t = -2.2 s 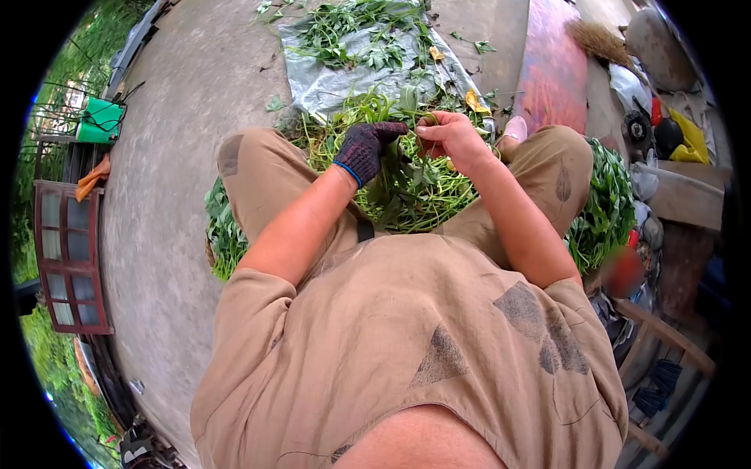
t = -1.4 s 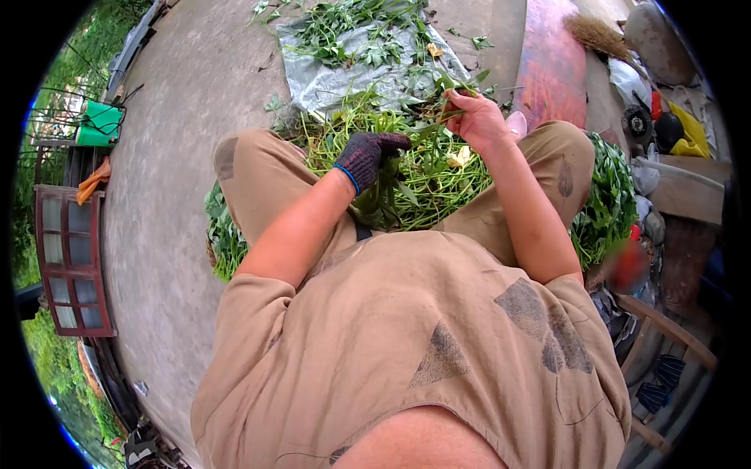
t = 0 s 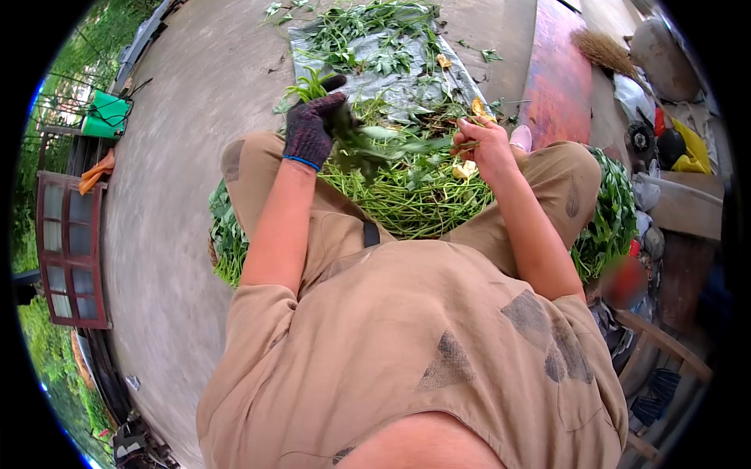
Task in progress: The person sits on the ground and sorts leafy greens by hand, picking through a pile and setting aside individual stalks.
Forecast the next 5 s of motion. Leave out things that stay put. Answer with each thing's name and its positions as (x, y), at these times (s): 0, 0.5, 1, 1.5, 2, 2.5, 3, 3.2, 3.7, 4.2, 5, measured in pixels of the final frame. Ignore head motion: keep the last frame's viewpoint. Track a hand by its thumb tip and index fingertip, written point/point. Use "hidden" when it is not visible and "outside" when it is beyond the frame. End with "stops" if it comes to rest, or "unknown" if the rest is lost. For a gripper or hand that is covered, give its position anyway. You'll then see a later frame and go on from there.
bunch of leafy green stalks: (338, 120) (425, 143) (398, 150) (411, 170) (380, 161) (383, 168) (390, 167) (399, 168) (348, 147) (355, 113) (366, 106)
thin green vine stem: (460, 141) (450, 124) (431, 135) (435, 116) hidden hidden hidden hidden hidden hidden hidden
left hand: (334, 97)/(342, 94) (435, 153)/(424, 143) (419, 149)/(416, 147) (430, 159)/(432, 160) (395, 143)/(397, 146) (393, 142)/(398, 149) (418, 170)/(407, 171) (418, 176)/(410, 177) (355, 116)/(359, 114) (320, 57)/(326, 68) (377, 92)/(386, 97)
right hand: (463, 120)/(463, 123) (455, 110)/(433, 122) (427, 138)/(426, 146) (448, 113)/(435, 118) (414, 173)/(414, 177) (412, 157)/(411, 155) (413, 152)/(415, 152) (426, 162)/(431, 163) (349, 161)/(351, 168) (391, 96)/(388, 108) (458, 96)/(458, 99)

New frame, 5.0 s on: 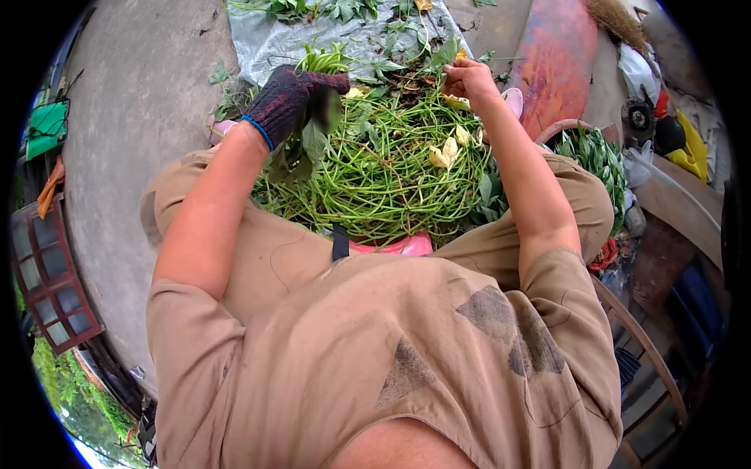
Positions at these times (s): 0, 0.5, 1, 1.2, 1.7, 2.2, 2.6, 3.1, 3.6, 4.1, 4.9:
bunch of leafy green stalks: (315, 108) (332, 129) (311, 96) (319, 94) (325, 98) (331, 103) (324, 107) (320, 101) (277, 105) (253, 162) (253, 177)
green leaf on a stalk: (446, 56) (331, 60) (339, 71) hidden hidden hidden hidden hidden hidden hidden hidden
dark leafy sprig: hidden hidden hidden hidden hidden hidden hidden (422, 92) (437, 64) (443, 129) hidden
left hand: (330, 85)/(343, 89) (327, 83)/(337, 83) (283, 68)/(300, 62) (302, 76)/(319, 72) (329, 84)/(338, 81) (339, 89)/(344, 88) (340, 91)/(340, 98) (331, 92)/(329, 92) (296, 73)/(297, 91) (255, 113)/(266, 122) (247, 137)/(255, 130)
right hand: (446, 67)/(445, 71) (334, 91)/(338, 79) (348, 78)/(345, 67) (427, 82)/(423, 78) (452, 65)/(443, 57) (355, 68)/(350, 65) (431, 94)/(435, 93) (431, 99)/(431, 92) (437, 67)/(440, 59) (458, 149)/(456, 122) (410, 196)/(412, 184)

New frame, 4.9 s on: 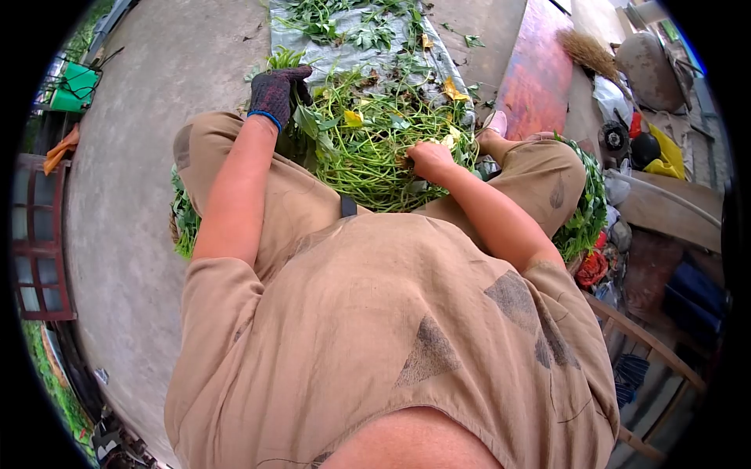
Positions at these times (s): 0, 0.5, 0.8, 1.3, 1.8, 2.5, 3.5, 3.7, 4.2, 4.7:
bunch of leafy green stalks: (296, 103) (297, 104) (308, 108) (313, 108) (313, 108) (319, 104) (321, 102) (322, 102) (369, 131) (363, 144)
vine stem with yellow leaf: hidden hidden hidden hidden hidden hidden (431, 125) (428, 122) (413, 128) (413, 117)
left hand: (304, 68)/(308, 70) (308, 72)/(310, 77) (324, 78)/(325, 84) (334, 83)/(332, 92) (336, 86)/(334, 95) (343, 82)/(330, 96) (346, 89)/(335, 93) (349, 90)/(336, 101) (401, 141)/(396, 132) (405, 129)/(395, 139)
right hand: (412, 166)/(414, 157) (426, 148)/(430, 147) (425, 139)/(424, 142) (430, 169)/(423, 162) (395, 202)/(383, 191) (406, 121)/(398, 113) (445, 126)/(445, 116) (442, 126)/(442, 118) (420, 134)/(417, 134) (418, 122)/(419, 116)

